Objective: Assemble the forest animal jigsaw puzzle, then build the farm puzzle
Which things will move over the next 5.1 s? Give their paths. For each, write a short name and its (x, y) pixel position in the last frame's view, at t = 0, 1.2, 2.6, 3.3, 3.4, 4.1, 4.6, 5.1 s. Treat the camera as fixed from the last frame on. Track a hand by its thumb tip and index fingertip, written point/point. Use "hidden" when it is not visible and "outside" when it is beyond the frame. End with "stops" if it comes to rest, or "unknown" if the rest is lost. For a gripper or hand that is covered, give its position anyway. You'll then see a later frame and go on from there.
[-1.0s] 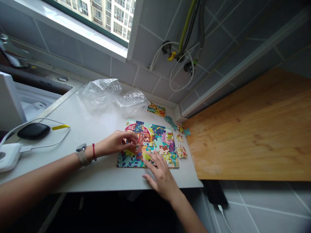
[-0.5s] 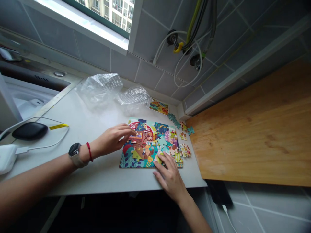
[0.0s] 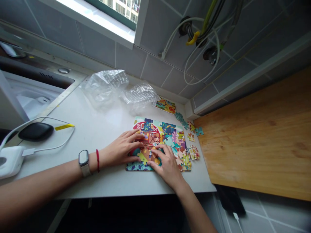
left hand: (141, 159)/(145, 147) (140, 150)/(146, 144) (135, 134)/(136, 133) (139, 134)/(136, 128) (140, 131)/(135, 126) (177, 120)/(184, 118) (181, 116)/(182, 115) (207, 158)/(193, 152)
right hand: (149, 162)/(150, 151) (148, 157)/(147, 147) (198, 179)/(192, 178) (199, 173)/(197, 179) (198, 172)/(195, 177) (197, 172)/(192, 174) (197, 172)/(193, 174) (202, 172)/(199, 165)

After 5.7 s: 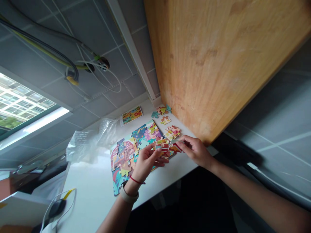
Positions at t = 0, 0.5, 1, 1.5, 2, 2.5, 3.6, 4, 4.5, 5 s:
red barn roof puzzle piece: (176, 146) (177, 141) (177, 140) (178, 144) (178, 144) (178, 139) (119, 145) stops
left hand: (164, 148)/(163, 149) (164, 149)/(157, 149) (165, 150)/(156, 150) (166, 152)/(155, 153) (168, 149)/(161, 152) (148, 144)/(146, 136) (108, 152)/(111, 147) (112, 153)/(116, 148) (115, 153)/(119, 148) (114, 155)/(118, 149)
right hand: (177, 142)/(178, 148) (178, 140)/(175, 134) (179, 140)/(174, 131) (180, 140)/(173, 137) (180, 139)/(173, 136) (181, 137)/(177, 133) (116, 140)/(120, 141) (118, 139)/(122, 140) (119, 142)/(119, 140) (119, 146)/(120, 144)

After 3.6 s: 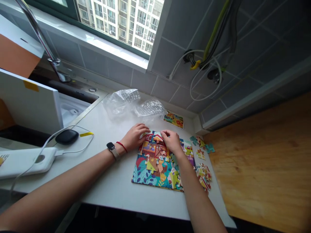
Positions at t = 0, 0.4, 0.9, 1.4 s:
left hand: (147, 134)/(151, 133) (147, 137)/(153, 137) stops
right hand: (161, 132)/(159, 134) (159, 131)/(158, 133) (157, 133)/(157, 131) (154, 137)/(153, 134)

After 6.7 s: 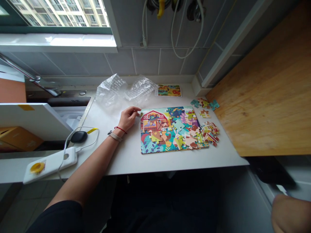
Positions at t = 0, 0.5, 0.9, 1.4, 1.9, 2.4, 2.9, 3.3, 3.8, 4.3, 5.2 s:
lime and pink puzzle piece: (204, 103) (204, 103) (204, 103) (202, 101) (201, 103) (167, 126) (169, 142) (167, 144) (169, 136) (168, 137) (165, 134)
left hand: (137, 112)/(141, 111) (138, 113)/(142, 112) (139, 113)/(142, 112) (139, 114)/(143, 114) (139, 114)/(143, 115) (152, 126)/(156, 123) (146, 134)/(152, 134) (147, 135)/(152, 136) (148, 137)/(153, 138) (152, 143)/(159, 143) (152, 144)/(158, 145)

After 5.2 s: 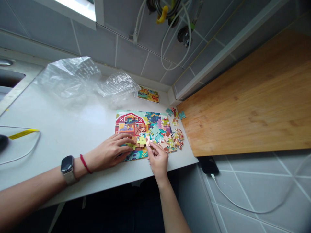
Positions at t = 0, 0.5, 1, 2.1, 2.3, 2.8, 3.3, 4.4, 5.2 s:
lime and pink puzzle piece: (144, 140) (156, 141) (173, 142) hidden hidden hidden hidden hidden hidden
right hand: (148, 147)/(147, 142) (160, 147)/(158, 143) (178, 146)/(178, 140) (183, 130)/(185, 124) (182, 130)/(185, 124) (184, 138)/(183, 135) (182, 137)/(179, 129) (157, 149)/(158, 133) (172, 144)/(176, 135)

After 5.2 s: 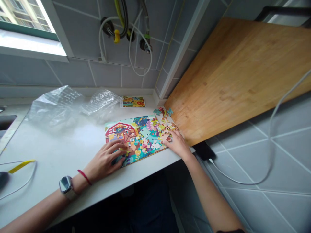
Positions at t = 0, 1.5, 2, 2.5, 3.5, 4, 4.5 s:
dark red puzzle piece: hidden (163, 111) (163, 111) (163, 111) (160, 110) (164, 108) (128, 147)
left hand: (122, 157)/(128, 152) (119, 150)/(123, 142) (148, 149)/(150, 140) (161, 142)/(163, 135) (163, 107)/(161, 105) (170, 108)/(164, 107) (129, 142)/(128, 140)
right hand: (164, 140)/(167, 131) (155, 152)/(152, 142) (162, 148)/(159, 144) (169, 142)/(164, 139) stops

